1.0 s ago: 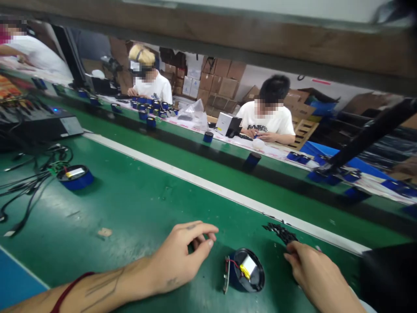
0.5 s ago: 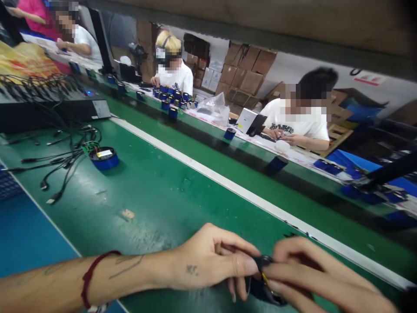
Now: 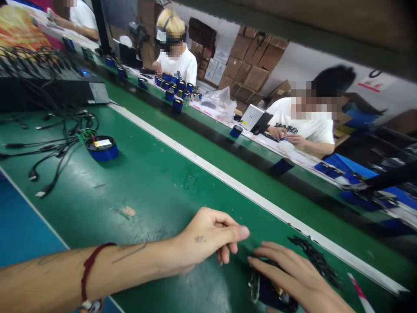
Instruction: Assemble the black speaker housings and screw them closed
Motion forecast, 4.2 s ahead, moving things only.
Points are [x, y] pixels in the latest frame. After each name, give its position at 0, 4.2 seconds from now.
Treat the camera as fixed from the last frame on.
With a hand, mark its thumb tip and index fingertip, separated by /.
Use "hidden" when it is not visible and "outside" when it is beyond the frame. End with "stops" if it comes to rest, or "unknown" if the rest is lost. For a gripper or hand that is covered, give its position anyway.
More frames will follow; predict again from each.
round speaker cover plate: [255, 285] outside
left hand: [257, 236]/[244, 242] outside/[288, 277]

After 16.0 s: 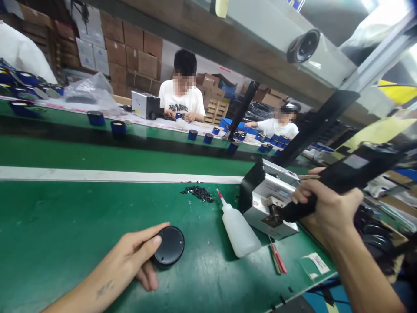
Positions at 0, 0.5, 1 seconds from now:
round blue and black speaker housing: [168, 248] [170, 248] [165, 257]
round speaker cover plate: [169, 244] [172, 246] [169, 254]
black electric screwdriver: hidden [327, 172] [208, 191]
left hand: [167, 236]/[166, 228] [168, 235]/[169, 229] [164, 239]/[177, 246]

